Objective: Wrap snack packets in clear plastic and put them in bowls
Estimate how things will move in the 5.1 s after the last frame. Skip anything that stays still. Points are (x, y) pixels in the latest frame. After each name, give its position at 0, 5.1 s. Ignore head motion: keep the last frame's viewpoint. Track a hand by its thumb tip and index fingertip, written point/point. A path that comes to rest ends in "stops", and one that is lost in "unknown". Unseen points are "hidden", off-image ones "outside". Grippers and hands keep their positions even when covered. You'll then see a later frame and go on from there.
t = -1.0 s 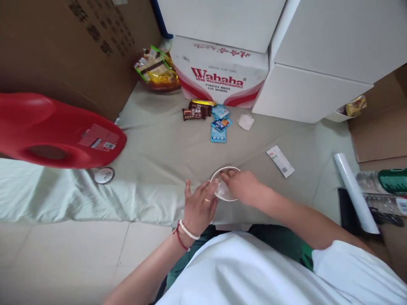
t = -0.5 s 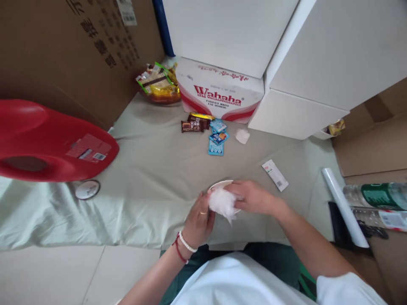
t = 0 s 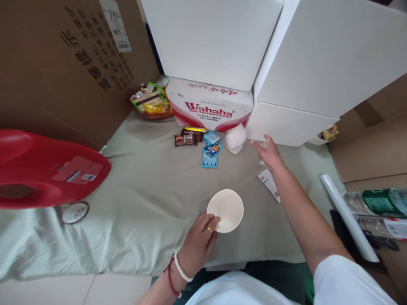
bunch of colorful snack packets: (151, 99) (209, 140)
flat white packet with QR code: (269, 184) (252, 171)
left hand: (211, 227)/(222, 221) (203, 147)/(196, 144)
right hand: (255, 141)/(260, 134) (258, 180)/(259, 173)

